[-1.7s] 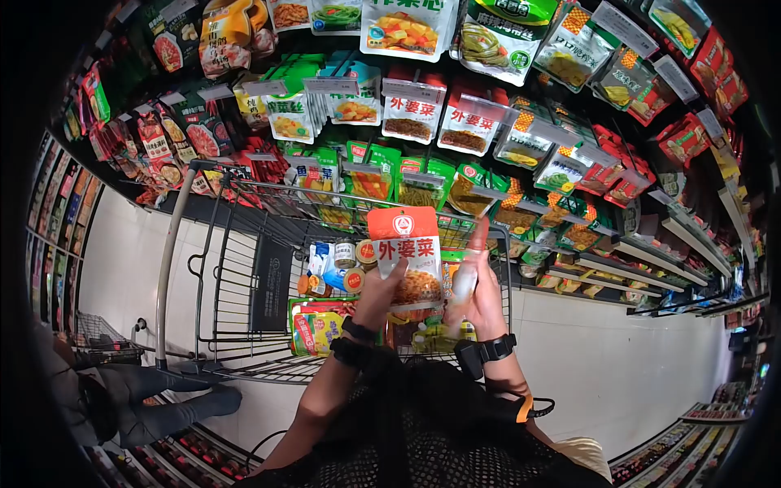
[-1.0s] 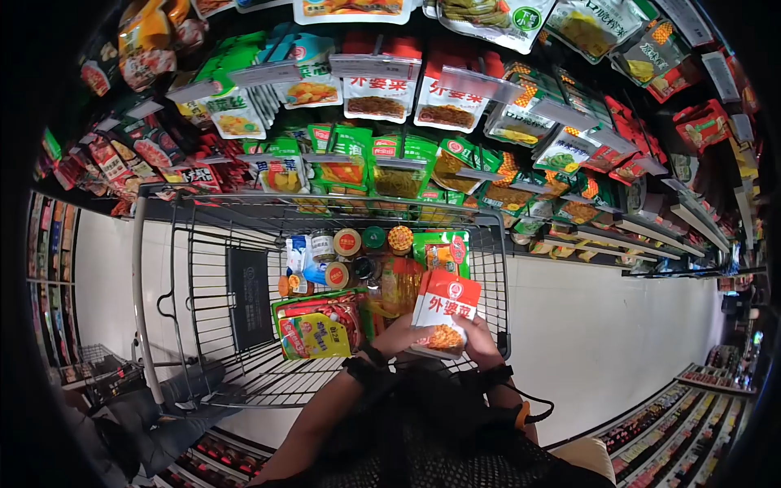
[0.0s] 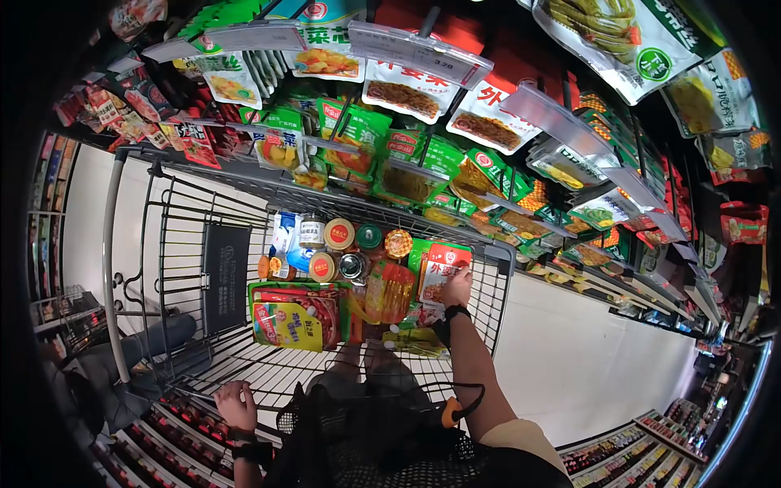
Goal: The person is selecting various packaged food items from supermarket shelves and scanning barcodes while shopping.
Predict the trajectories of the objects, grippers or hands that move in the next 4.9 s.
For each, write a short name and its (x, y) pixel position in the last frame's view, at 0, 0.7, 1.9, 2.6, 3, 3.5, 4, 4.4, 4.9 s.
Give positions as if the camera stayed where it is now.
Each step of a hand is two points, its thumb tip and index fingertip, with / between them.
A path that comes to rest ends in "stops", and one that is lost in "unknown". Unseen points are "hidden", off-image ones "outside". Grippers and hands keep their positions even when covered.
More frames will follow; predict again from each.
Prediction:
red and white pickled vegetable packet: (444, 273) (437, 245) stops
wire shopping cart: (320, 283) (294, 299) (306, 294) (299, 297) (292, 291) (248, 274) (219, 263) stops
left hand: (244, 385)/(244, 385) (243, 381)/(239, 384) (240, 372)/(238, 375) (237, 374)/(236, 379) (229, 369)/(229, 373) (197, 350)/(197, 354) (175, 335)/(175, 339) (169, 328)/(169, 331) (171, 329)/(171, 334)
right hand: (448, 273)/(466, 264) (479, 341)/(487, 330) (479, 341)/(482, 332) (477, 339)/(481, 330) (474, 337)/(476, 330) (435, 330)/(439, 325) (398, 321)/(403, 317) (388, 319)/(391, 316) (389, 317)/(392, 314)

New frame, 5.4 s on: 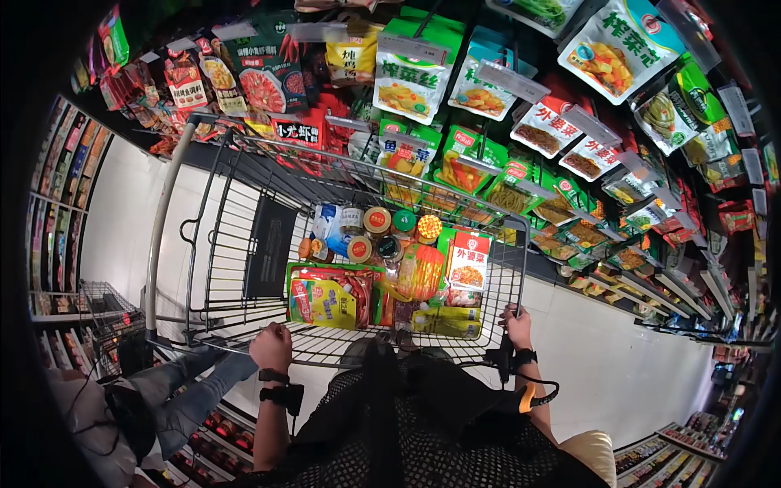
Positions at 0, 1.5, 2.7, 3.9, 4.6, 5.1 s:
green pickled pepper pouch: (469, 162) (469, 162) (461, 169) (473, 158) (464, 181) (428, 281)
left hand: (282, 324)/(279, 329) (282, 325)/(277, 328) (280, 328)/(279, 331) (279, 324)/(278, 329) (278, 327)/(275, 333) (393, 320)/(399, 271)
right hand: (507, 306)/(508, 304) (518, 252)/(528, 224) (466, 177)/(474, 173) (482, 171)/(486, 178) (496, 199)/(490, 188) (480, 262)/(469, 272)

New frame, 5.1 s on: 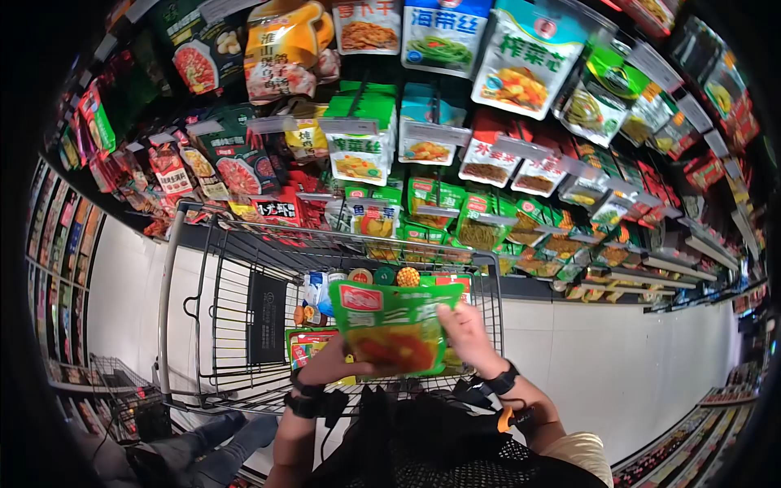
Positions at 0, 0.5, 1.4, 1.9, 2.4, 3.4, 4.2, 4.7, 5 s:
green pickled pepper pouch: (393, 328) (418, 328) (417, 335) (421, 334) (423, 332) (423, 331) (420, 331) (420, 327) (446, 315)
left hand: (373, 366)/(373, 324) (408, 329)/(408, 317) (400, 327)/(410, 322) (406, 332)/(415, 330) (406, 330)/(416, 331) (412, 340)/(414, 328) (404, 327)/(412, 322) (405, 330)/(409, 320) (412, 335)/(396, 301)
right hand: (438, 304)/(431, 314) (433, 338)/(427, 319) (431, 345)/(428, 325) (437, 341)/(434, 321) (436, 343)/(434, 322) (435, 343)/(433, 323) (434, 340)/(432, 323) (434, 335)/(432, 320) (447, 327)/(447, 313)

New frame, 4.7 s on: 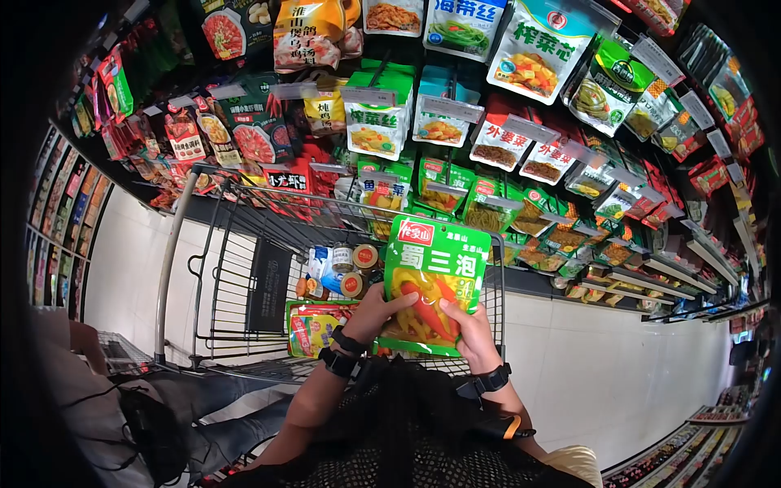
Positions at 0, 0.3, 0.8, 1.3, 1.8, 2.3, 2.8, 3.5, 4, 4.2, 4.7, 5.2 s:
green pickled pepper pouch: (431, 287) (455, 276) (409, 250) (413, 275) (460, 237) (471, 246) (460, 265) (395, 303) (460, 262) (483, 276) (456, 300) (455, 294)
left hand: (415, 291)/(418, 284) (421, 298)/(407, 265) (415, 286)/(417, 258) (366, 259)/(404, 251) (434, 281)/(433, 249) (426, 280)/(424, 244) (422, 292)/(422, 285) (375, 298)/(388, 290) (379, 275)/(382, 260) (349, 282)/(356, 271) (320, 300)/(328, 293) (315, 315)/(321, 310)
right hand: (442, 300)/(441, 286) (456, 292)/(457, 279) (413, 330)/(415, 293) (446, 309)/(440, 299) (465, 287)/(466, 275) (467, 276)/(466, 258) (458, 289)/(456, 285) (427, 313)/(446, 283) (479, 272)/(484, 259) (494, 280)/(498, 271) (467, 300)/(463, 296) (458, 313)/(457, 309)

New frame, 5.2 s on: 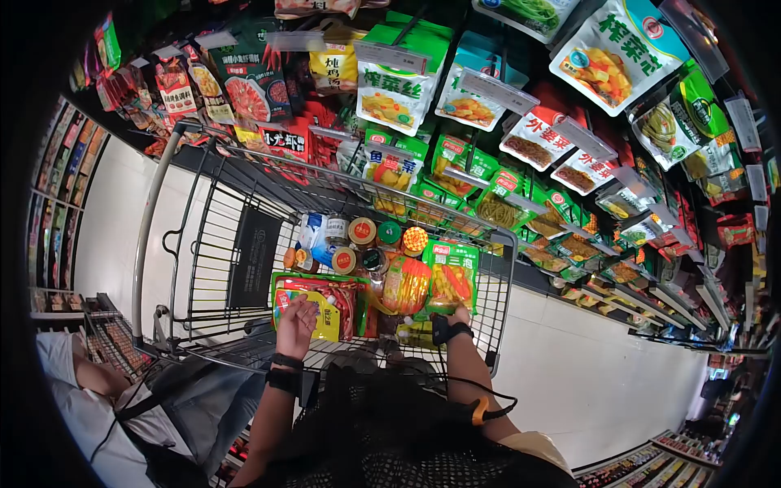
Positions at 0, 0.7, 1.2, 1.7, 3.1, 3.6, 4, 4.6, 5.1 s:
green pickled pepper pouch: (460, 166) (460, 166) (460, 166) (457, 169) (456, 180) (461, 188) (462, 190) (490, 185) (516, 201)
left hand: (297, 298)/(304, 293) (321, 285)/(329, 278) (327, 287)/(332, 279) (315, 304)/(321, 299) (323, 296)/(330, 291) (321, 298)/(327, 293) (321, 294)/(326, 290) (325, 291)/(332, 285) (333, 287)/(342, 282)
right hand: (450, 298)/(451, 293) (463, 249)/(457, 247) (453, 188)/(469, 183) (465, 180)/(469, 184) (461, 198)/(465, 208) (469, 196)/(477, 210) (475, 198)/(481, 208) (487, 192)/(494, 212) (507, 206)/(506, 210)

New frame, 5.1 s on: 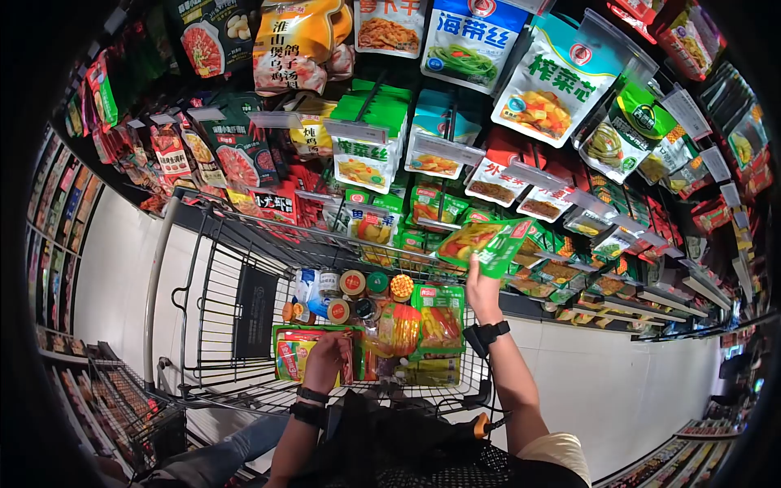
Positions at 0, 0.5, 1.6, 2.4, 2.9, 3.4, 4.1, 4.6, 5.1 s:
green pickled pepper pouch: (484, 244) (465, 320) (431, 309) (421, 324) (409, 324) (423, 315) (416, 340) (418, 338) (436, 343)
left hand: (330, 336)/(337, 332) (380, 313)/(389, 300) (405, 353)/(405, 324) (400, 358)/(401, 336) (396, 356)/(399, 336) (403, 361)/(404, 331) (398, 343)/(402, 335) (401, 339)/(404, 330) (420, 346)/(423, 337)
right hand: (475, 251)/(476, 253) (489, 317)/(482, 299) (450, 339)/(446, 332) (448, 341)/(442, 332) (434, 352)/(428, 334) (438, 347)/(439, 331) (431, 349)/(431, 330) (433, 343)/(431, 329) (449, 340)/(448, 328)

